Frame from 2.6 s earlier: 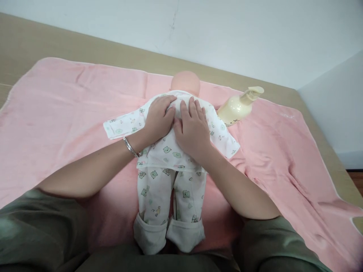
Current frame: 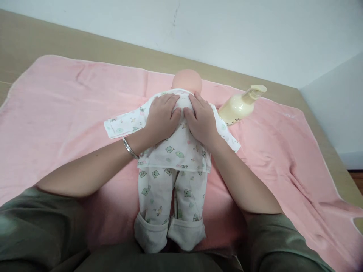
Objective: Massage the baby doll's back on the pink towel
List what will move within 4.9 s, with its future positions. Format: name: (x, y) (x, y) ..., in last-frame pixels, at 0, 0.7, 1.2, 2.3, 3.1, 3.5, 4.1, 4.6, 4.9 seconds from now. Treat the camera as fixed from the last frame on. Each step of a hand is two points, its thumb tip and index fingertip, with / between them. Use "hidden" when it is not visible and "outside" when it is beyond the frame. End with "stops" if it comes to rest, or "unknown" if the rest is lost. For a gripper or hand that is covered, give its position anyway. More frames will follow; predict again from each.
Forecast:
right hand: (186, 108)/(188, 94) (189, 108)/(191, 92) (184, 113)/(177, 97) (182, 114)/(182, 96) stops

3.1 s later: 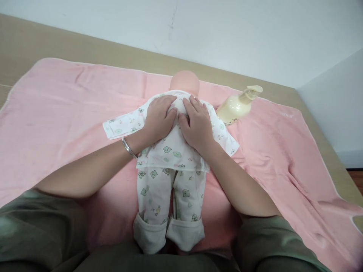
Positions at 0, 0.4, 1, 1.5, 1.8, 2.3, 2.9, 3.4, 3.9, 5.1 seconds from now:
left hand: (174, 107)/(179, 100) (174, 106)/(179, 100) (174, 107)/(178, 100) (173, 106)/(178, 99) (174, 107)/(177, 99) (174, 106)/(177, 98) (176, 107)/(177, 105) (176, 108)/(178, 106) (172, 107)/(174, 110) (172, 108)/(179, 100)

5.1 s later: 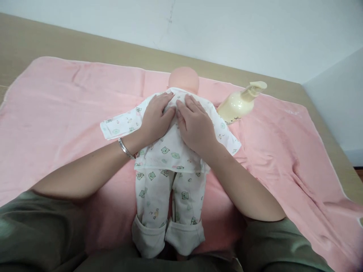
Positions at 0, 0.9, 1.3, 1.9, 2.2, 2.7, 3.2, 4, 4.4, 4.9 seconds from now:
left hand: (170, 106)/(178, 98) (171, 107)/(177, 97) (171, 107)/(177, 96) (171, 107)/(178, 97) (171, 107)/(178, 97) (175, 110)/(180, 99) (174, 110)/(180, 98) (174, 109)/(178, 97) (173, 108)/(177, 94) (178, 112)/(181, 100)
right hand: (179, 113)/(176, 100) (183, 107)/(181, 93) (182, 107)/(181, 94) (183, 107)/(181, 94) (183, 107)/(182, 93) (183, 108)/(182, 93) (183, 108)/(182, 93) (183, 107)/(182, 94) (180, 114)/(186, 98) (185, 107)/(187, 92)

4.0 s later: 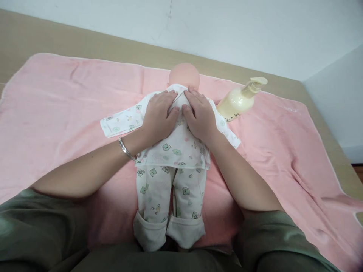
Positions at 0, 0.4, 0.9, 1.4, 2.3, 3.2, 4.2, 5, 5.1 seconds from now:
left hand: (175, 106)/(179, 94) (173, 105)/(178, 92) (179, 109)/(181, 97) (174, 105)/(177, 92) (175, 104)/(177, 94) (178, 110)/(178, 99) (169, 102)/(176, 94) stops
right hand: (184, 104)/(182, 91) (181, 111)/(187, 95) (185, 104)/(188, 89) (181, 112)/(185, 96) (185, 108)/(181, 94) (186, 107)/(190, 91) (184, 105)/(184, 80) (179, 112)/(174, 97) (181, 111)/(173, 94)

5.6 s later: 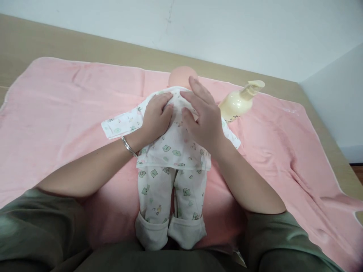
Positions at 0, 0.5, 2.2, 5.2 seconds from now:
left hand: (169, 105)/(178, 96) (167, 107)/(174, 96) (227, 37)/(252, 53) unknown
right hand: (187, 108)/(175, 94) (181, 111)/(175, 98) (239, 61)/(229, 65) (209, 60)/outside

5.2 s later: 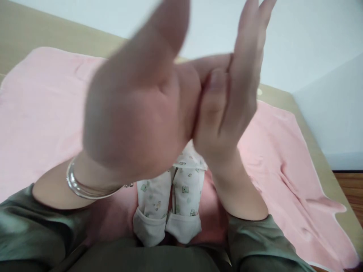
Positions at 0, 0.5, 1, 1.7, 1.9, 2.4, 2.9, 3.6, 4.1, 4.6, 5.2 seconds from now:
baby doll in white patterned pajamas: (177, 174) (177, 174) (177, 174) (174, 150) (174, 149) (173, 150) stops

